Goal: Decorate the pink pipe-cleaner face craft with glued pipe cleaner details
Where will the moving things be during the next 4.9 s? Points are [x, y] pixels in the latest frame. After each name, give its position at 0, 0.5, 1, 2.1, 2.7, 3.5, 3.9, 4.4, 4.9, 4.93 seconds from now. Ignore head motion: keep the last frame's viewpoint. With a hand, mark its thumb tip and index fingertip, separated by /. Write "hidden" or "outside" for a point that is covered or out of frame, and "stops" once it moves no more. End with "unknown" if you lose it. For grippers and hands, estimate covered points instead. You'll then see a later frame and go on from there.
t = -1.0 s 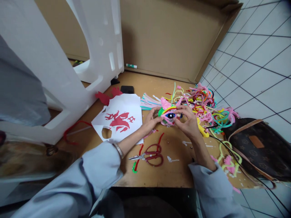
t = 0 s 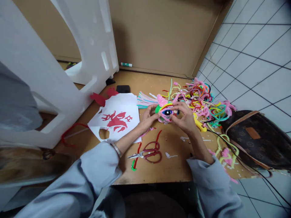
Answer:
left hand: [162, 113]/[159, 106] [162, 113]/[159, 106] [161, 113]/[158, 106] [162, 113]/[159, 107] [161, 114]/[155, 114] [161, 114]/[160, 112] [159, 113]/[160, 113] [161, 113]/[159, 113] [163, 113]/[155, 110] [163, 113]/[155, 110]

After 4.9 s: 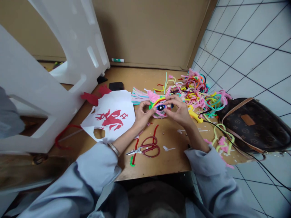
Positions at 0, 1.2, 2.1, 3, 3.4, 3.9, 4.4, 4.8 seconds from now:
left hand: [157, 108]/[150, 105] [144, 99]/[146, 108] unknown

